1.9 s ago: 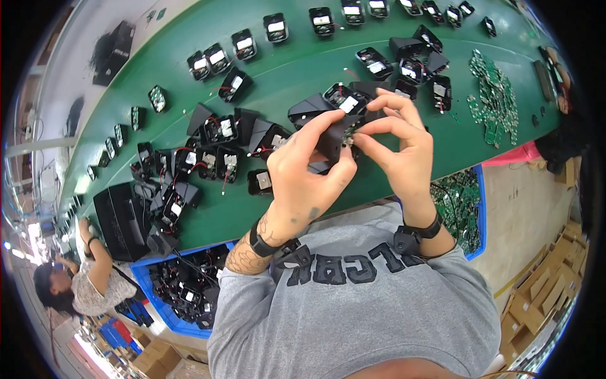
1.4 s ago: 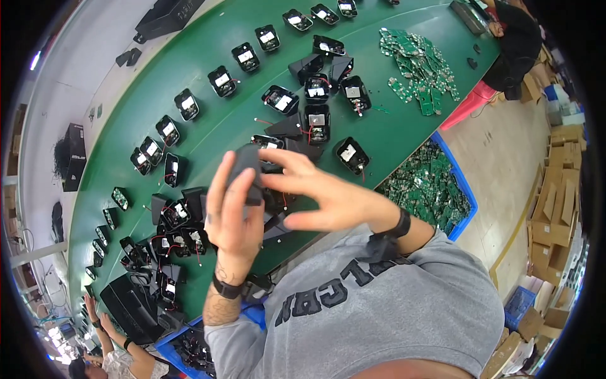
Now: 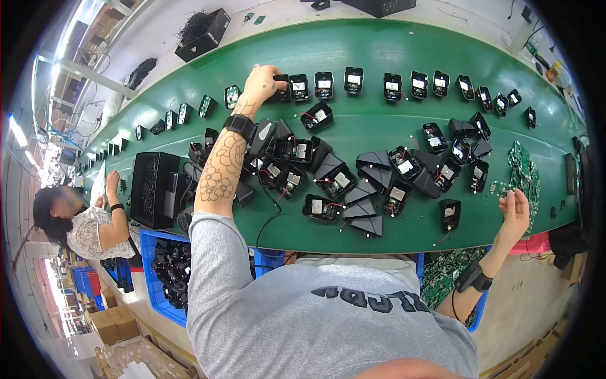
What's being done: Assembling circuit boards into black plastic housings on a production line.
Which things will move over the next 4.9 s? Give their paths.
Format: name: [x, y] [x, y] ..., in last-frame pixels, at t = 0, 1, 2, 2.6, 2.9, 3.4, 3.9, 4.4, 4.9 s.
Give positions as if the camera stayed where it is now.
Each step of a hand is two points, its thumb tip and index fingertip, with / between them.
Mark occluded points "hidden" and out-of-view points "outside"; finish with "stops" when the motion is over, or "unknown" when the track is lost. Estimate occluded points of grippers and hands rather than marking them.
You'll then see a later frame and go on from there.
black plastic housing: [280, 88] [385, 190] [395, 203] [394, 206] [390, 201] [393, 200] [392, 201] [401, 211] [395, 188]
green circuit board: [501, 189] [413, 207] [395, 204] [394, 209] [392, 206] [393, 204] [394, 201] [403, 210] [397, 187]
left hand: [283, 85]/[277, 74] [376, 186]/[394, 157] [387, 199]/[403, 168] [389, 204]/[402, 168] [389, 202]/[397, 166] [389, 201]/[393, 163] [391, 217]/[397, 162] [394, 227]/[415, 176] [397, 202]/[396, 153]
right hand: [512, 194]/[514, 188] [426, 190]/[425, 177] [407, 192]/[408, 180] [405, 211]/[406, 202] [398, 217]/[402, 206] [400, 225]/[406, 194] [409, 226]/[402, 198] [399, 207]/[403, 178] [410, 204]/[417, 183]

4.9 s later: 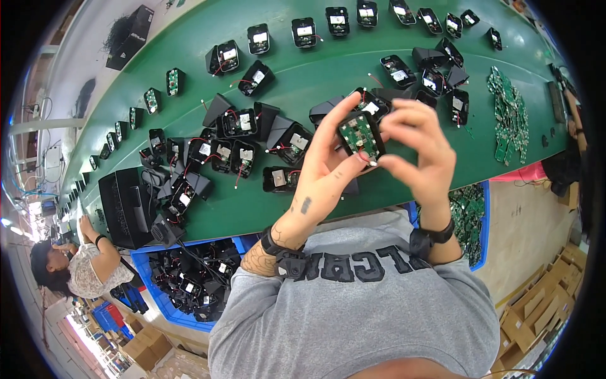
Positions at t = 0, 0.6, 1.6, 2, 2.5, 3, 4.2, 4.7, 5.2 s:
black plastic housing: [361, 137] [361, 128] [357, 146] [354, 148] [363, 161] [357, 138] [172, 81] [170, 84] [165, 91]
black plastic housing: [213, 61] [213, 61] [213, 61] [213, 61] [213, 61] [213, 61] [213, 61] [217, 55] [80, 83]
green circuit board: [361, 137] [360, 128] [363, 149] [362, 154] [360, 161] hidden [172, 81] [169, 84] [162, 92]
green circuit board: hidden hidden hidden hidden hidden hidden hidden [511, 103] [499, 104]
left hand: [364, 156]/[351, 97] [369, 147]/[341, 99] [361, 159]/[344, 128] [363, 159]/[344, 129] [347, 147]/[358, 145] [365, 154]/[346, 123] [165, 78]/[170, 65] [188, 76]/[186, 64] [180, 80]/[187, 60]
right hand: [381, 155]/[384, 129] [381, 145]/[386, 127] [380, 156]/[385, 152] [379, 152]/[380, 148] [393, 174]/[380, 165] [373, 143]/[377, 135] [503, 117]/[507, 113] [510, 103]/[512, 102] [506, 120]/[501, 108]

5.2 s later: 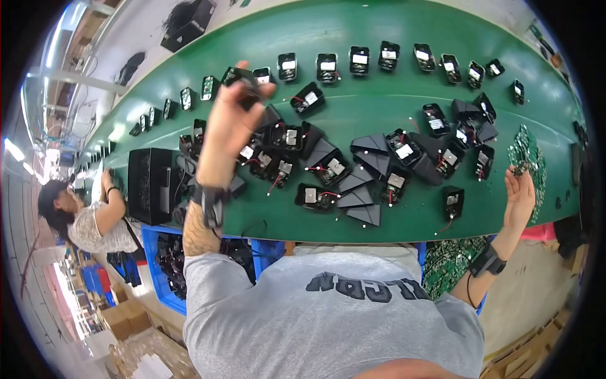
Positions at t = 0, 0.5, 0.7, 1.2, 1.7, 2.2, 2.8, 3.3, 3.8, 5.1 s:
black plastic housing: [245, 90] [360, 171] [370, 179] [373, 184] [376, 183] [382, 178] [379, 173] [382, 185] [379, 183] [376, 181]
green circuit board: [518, 159] [421, 193] [382, 189] [379, 185] [376, 181] [382, 178] [379, 172] [381, 183] [384, 186] hidden
left hand: [237, 84]/[245, 67] [354, 181]/[356, 131] [369, 189]/[367, 139] [368, 202]/[373, 140] [383, 205]/[366, 138] [389, 196]/[375, 138] [393, 198]/[381, 140] [385, 195]/[387, 168] [383, 194]/[375, 166] [383, 195]/[375, 168]
right hand: [522, 175]/[520, 164] [429, 175]/[431, 161] [391, 168]/[390, 158] [387, 171]/[386, 160] [372, 187]/[382, 146] [381, 186]/[385, 147] [387, 190]/[389, 182] [399, 198]/[402, 194] [397, 198]/[400, 198] [392, 193]/[394, 193]

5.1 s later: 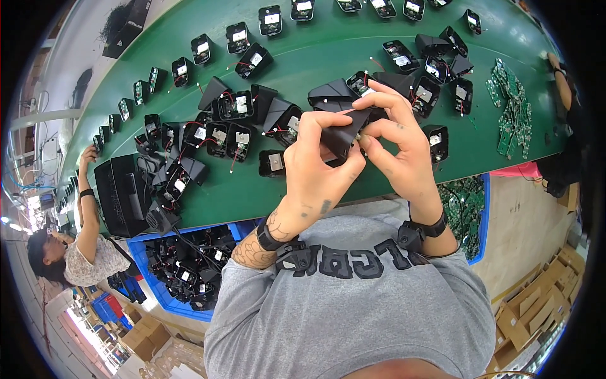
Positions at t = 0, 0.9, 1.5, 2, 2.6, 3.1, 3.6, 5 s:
black plastic housing: [347, 133] [350, 138] [330, 114] [128, 81] [167, 73] [149, 81] stops
black plastic housing: [181, 72] [181, 72] [181, 72] [181, 72] [181, 72] [181, 72] [224, 78] [338, 117]
green circuit board: hidden [349, 136] [338, 116] [131, 74] [161, 69] [149, 80] stops
green circuit board: hidden hidden hidden hidden [498, 143] [498, 145] [499, 124] [368, 145]
left hand: [358, 147]/[342, 118] [348, 142]/[343, 118] [339, 129]/[313, 98] [146, 72]/[141, 58] [148, 76]/[153, 62] [168, 82]/[160, 77] [189, 90]/[205, 64] [345, 125]/[333, 86]
right hand: [368, 143]/[370, 143] [376, 152]/[373, 143] [357, 148]/[349, 121] [517, 151]/[517, 140] [495, 158]/[504, 156] [510, 149]/[514, 151] [497, 127]/[509, 110] [383, 140]/[380, 117]

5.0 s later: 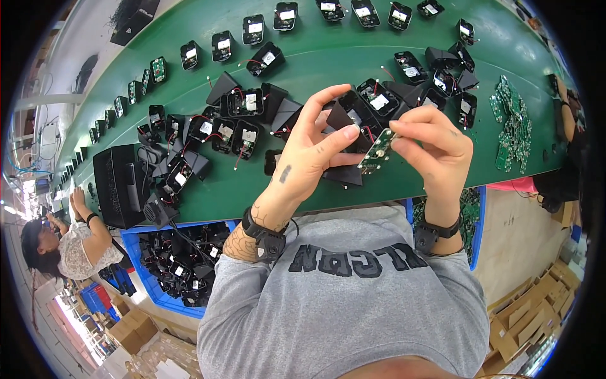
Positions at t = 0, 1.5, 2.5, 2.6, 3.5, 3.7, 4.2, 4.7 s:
black plastic housing: [355, 121] [369, 145] [373, 148] [373, 149] [377, 152] [379, 156] [365, 136] [369, 144]
green circuit board: [377, 151] [376, 147] [379, 154] [379, 154] [377, 151] [379, 157] [366, 135] [370, 143]
left hand: [357, 129]/[346, 91] [359, 149]/[373, 112] [360, 182]/[372, 102] [360, 182]/[372, 102] [378, 179]/[370, 98] [381, 181]/[376, 101] [372, 164]/[368, 100] [371, 159]/[375, 115]
right hand: [392, 147]/[392, 125] [387, 127]/[380, 111] [390, 130]/[386, 118] [390, 130]/[386, 118] [376, 153]/[372, 114] [377, 157]/[373, 117] [378, 176]/[372, 162] [381, 165]/[383, 159]

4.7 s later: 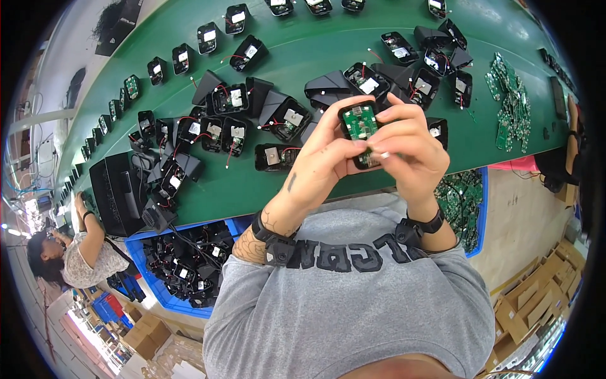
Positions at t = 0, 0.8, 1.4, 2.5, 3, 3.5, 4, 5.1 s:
black plastic housing: [361, 131] [347, 126] [343, 128] [292, 116] [153, 49] [145, 72] [141, 86] [127, 90]
black plastic housing: [156, 70] [156, 70] [156, 70] [156, 70] [156, 70] [156, 70] [156, 70] [329, 117]
green circuit board: [361, 129] [355, 128] hidden hidden hidden hidden hidden [124, 90]
green circuit board: hidden hidden hidden hidden hidden hidden [490, 83] [369, 144]
left hand: [362, 146]/[365, 99] [352, 143]/[332, 111] [353, 144]/[336, 116] [338, 127]/[308, 102] [155, 56]/[144, 37] [137, 80]/[138, 73] [139, 80]/[142, 69] [317, 121]/[318, 74]
right hand: [374, 152]/[376, 145] [375, 145]/[377, 139] [376, 136]/[376, 127] [351, 122]/[347, 108] [417, 114]/[405, 87] [529, 149]/[526, 139] [494, 94]/[499, 89] [381, 119]/[385, 107]

